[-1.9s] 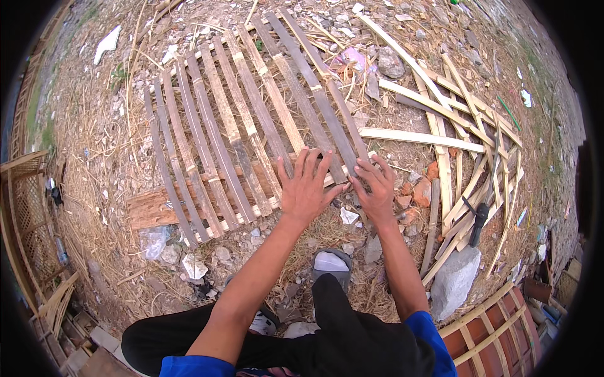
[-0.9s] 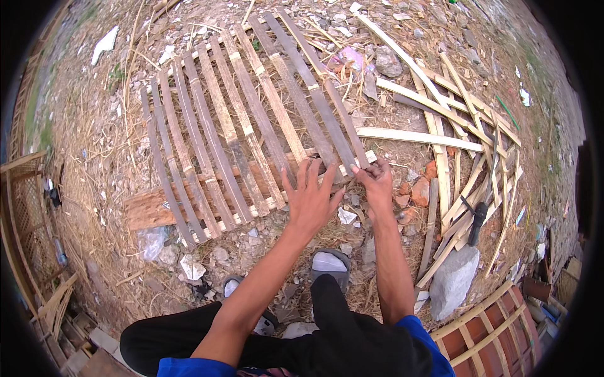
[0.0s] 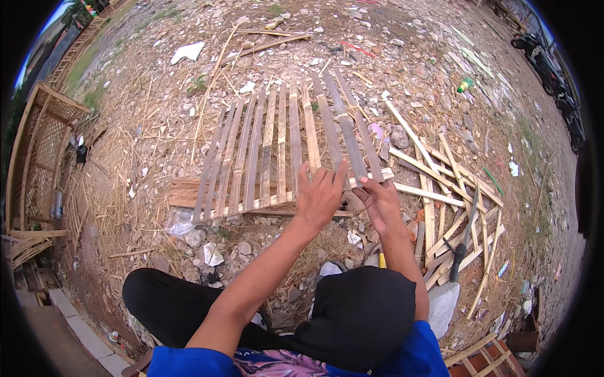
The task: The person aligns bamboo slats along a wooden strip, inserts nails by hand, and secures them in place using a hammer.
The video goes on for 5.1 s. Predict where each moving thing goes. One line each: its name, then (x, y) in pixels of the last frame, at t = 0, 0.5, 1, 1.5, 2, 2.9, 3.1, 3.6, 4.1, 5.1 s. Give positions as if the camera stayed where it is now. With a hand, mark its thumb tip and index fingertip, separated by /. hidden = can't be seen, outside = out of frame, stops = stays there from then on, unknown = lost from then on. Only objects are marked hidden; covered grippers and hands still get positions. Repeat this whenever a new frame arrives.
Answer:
slatted bamboo panel: (288, 143) (282, 92) (274, 41) (299, 137) (309, 147) (318, 158) (323, 159) (322, 161) (320, 160) (278, 173)
left hand: (335, 183)/(341, 161) (356, 119)/(348, 71) (330, 119)/(290, 101) (322, 189)/(303, 181) (260, 219)/(269, 203) (289, 221)/(282, 205) (295, 224)/(294, 209) (298, 226)/(294, 212) (298, 221)/(294, 204) (334, 232)/(317, 226)
right hand: (363, 178)/(368, 168) (381, 80)/(380, 76) (242, 137)/(239, 95) (254, 184)/(253, 180) (270, 214)/(266, 202) (341, 218)/(340, 226) (326, 218)/(330, 216) (325, 219)/(328, 217) (332, 212)/(337, 207) (334, 201)/(335, 198)

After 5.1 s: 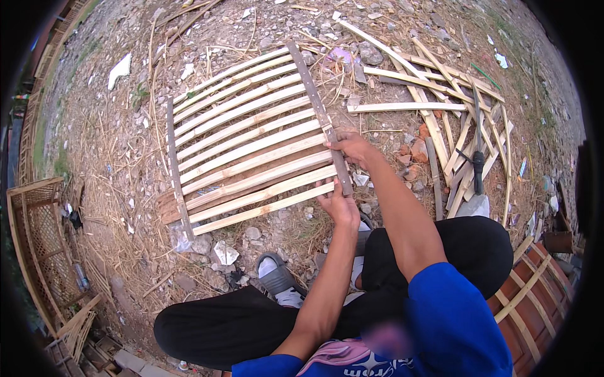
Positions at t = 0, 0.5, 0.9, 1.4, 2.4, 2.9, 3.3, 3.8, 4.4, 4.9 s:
left hand: (338, 179)/(317, 178) (339, 177)/(324, 175) (339, 178)/(324, 176) (338, 179)/(325, 176) (208, 183)/(204, 180) (205, 190)/(202, 192) (205, 189)/(201, 195) (206, 190)/(200, 196) (205, 191)/(199, 196) (197, 193)/(196, 195)
right hand: (324, 145)/(325, 141) (346, 139)/(346, 141) (340, 148)/(342, 145) (333, 154)/(340, 148) (338, 147)/(359, 123) (342, 150)/(363, 129) stops

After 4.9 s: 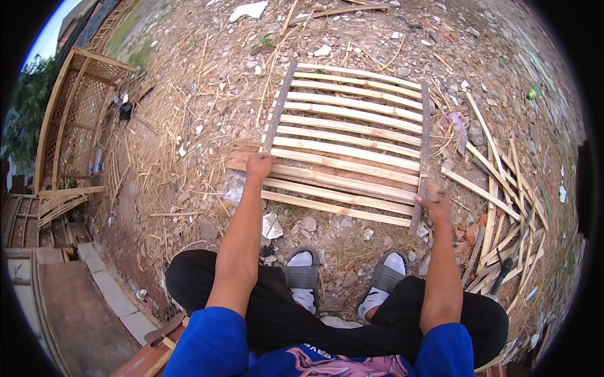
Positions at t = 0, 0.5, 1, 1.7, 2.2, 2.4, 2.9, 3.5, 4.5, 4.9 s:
left hand: (275, 159)/(272, 160) (284, 163)/(278, 157) (283, 161)/(274, 152) (303, 151)/(300, 142) (364, 179)/(364, 172) (379, 181)/(378, 173) (415, 192)/(416, 188) (402, 182)/(403, 179) (377, 180)/(377, 177) (306, 153)/(302, 153)
right hand: (417, 200)/(439, 192) (419, 202)/(440, 194) (417, 201)/(439, 197) (418, 199)/(427, 203) stops

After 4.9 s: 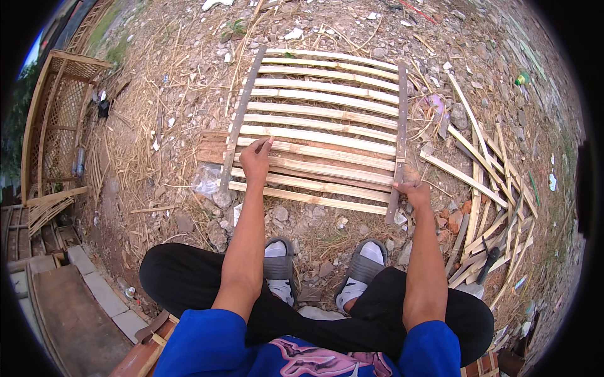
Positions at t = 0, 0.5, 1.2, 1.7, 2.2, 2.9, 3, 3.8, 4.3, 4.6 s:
left hand: (273, 140)/(269, 141) (261, 149)/(257, 146) (256, 153)/(257, 149) (247, 150)/(247, 145) (246, 153)/(252, 150) (249, 153)/(257, 151) (250, 153)/(257, 151) (255, 151)/(259, 152) (257, 150)/(255, 151) (256, 152)/(253, 154)

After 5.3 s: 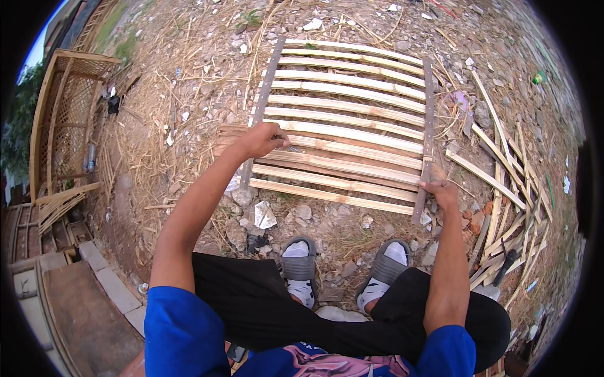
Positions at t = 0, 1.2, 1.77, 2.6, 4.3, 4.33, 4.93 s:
slatted bamboo panel: (343, 120) (344, 119) (350, 118) (351, 117) (359, 116) stops
yellow-handled claw hammer: hidden hidden hidden hidden (439, 246) (439, 247) (443, 217)
small metal nail: (282, 139) (327, 154) (401, 163) (421, 178) (419, 182) stops
left hand: (287, 143)/(287, 142) (330, 157)/(322, 157) (406, 168)/(406, 161) (421, 180)/(422, 176) (418, 185)/(418, 181) stops
right hand: (422, 185)/(429, 188) (420, 186)/(427, 188) (417, 186)/(429, 191) (414, 188)/(427, 197) (429, 261)/(444, 252) (429, 260)/(444, 252) (441, 228)/(445, 222)

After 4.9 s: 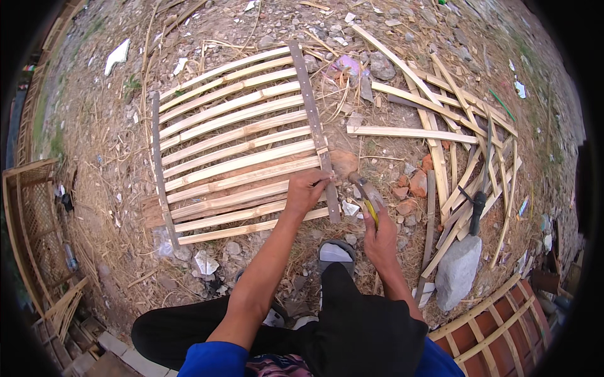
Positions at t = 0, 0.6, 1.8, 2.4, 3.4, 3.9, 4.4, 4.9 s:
yellow-handled claw hammer: (367, 202) (349, 196) (346, 201) (347, 200) (351, 195) (354, 188) (361, 195) (352, 198)
right hand: (368, 215)/(372, 205) (350, 208)/(355, 199) (345, 212)/(349, 207) (345, 212)/(349, 208) (349, 208)/(352, 199) (352, 204)/(355, 193) (352, 208)/(355, 199) (352, 210)/(354, 199)

